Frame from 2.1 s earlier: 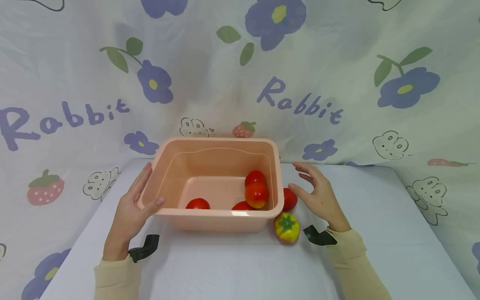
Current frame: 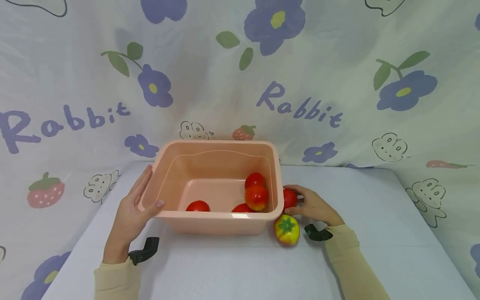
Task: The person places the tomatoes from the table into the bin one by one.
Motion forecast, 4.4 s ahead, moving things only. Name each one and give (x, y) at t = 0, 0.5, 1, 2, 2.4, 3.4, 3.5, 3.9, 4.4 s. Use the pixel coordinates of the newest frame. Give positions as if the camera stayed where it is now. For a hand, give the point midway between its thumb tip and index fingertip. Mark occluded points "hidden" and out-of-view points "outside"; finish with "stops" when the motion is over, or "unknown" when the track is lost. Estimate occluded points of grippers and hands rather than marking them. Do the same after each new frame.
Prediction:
red and yellow tomato: (289, 199) (289, 198) (291, 196) (300, 180) (298, 175) (269, 174) (265, 174) (256, 170) (254, 167)
left hand: (149, 184) (147, 185) (147, 187) (147, 186) (147, 186) (143, 191) stops
right hand: (275, 201) (279, 197) (280, 194) (295, 178) (293, 171) (265, 166) (262, 165) (252, 163) (250, 160)

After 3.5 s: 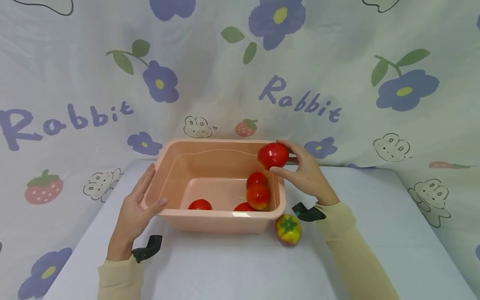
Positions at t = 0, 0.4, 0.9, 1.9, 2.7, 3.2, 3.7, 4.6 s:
red and yellow tomato: (273, 156) (265, 152) (262, 150) (222, 187) stops
right hand: (266, 155) (256, 153) (254, 150) (273, 155) (290, 177) (289, 199) (289, 213) (280, 224)

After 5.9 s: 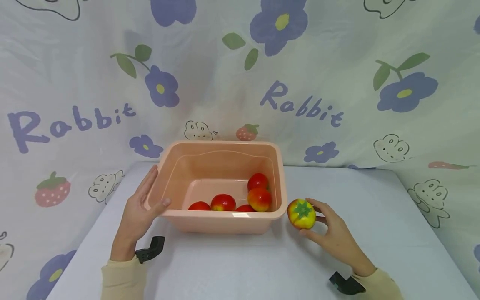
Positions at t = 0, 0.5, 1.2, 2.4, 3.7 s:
yellow-topped tomato with green stem: (301, 214) (306, 202) (306, 184) (275, 171) (244, 169)
right hand: (296, 216) (302, 203) (302, 186) (269, 174) (236, 171)

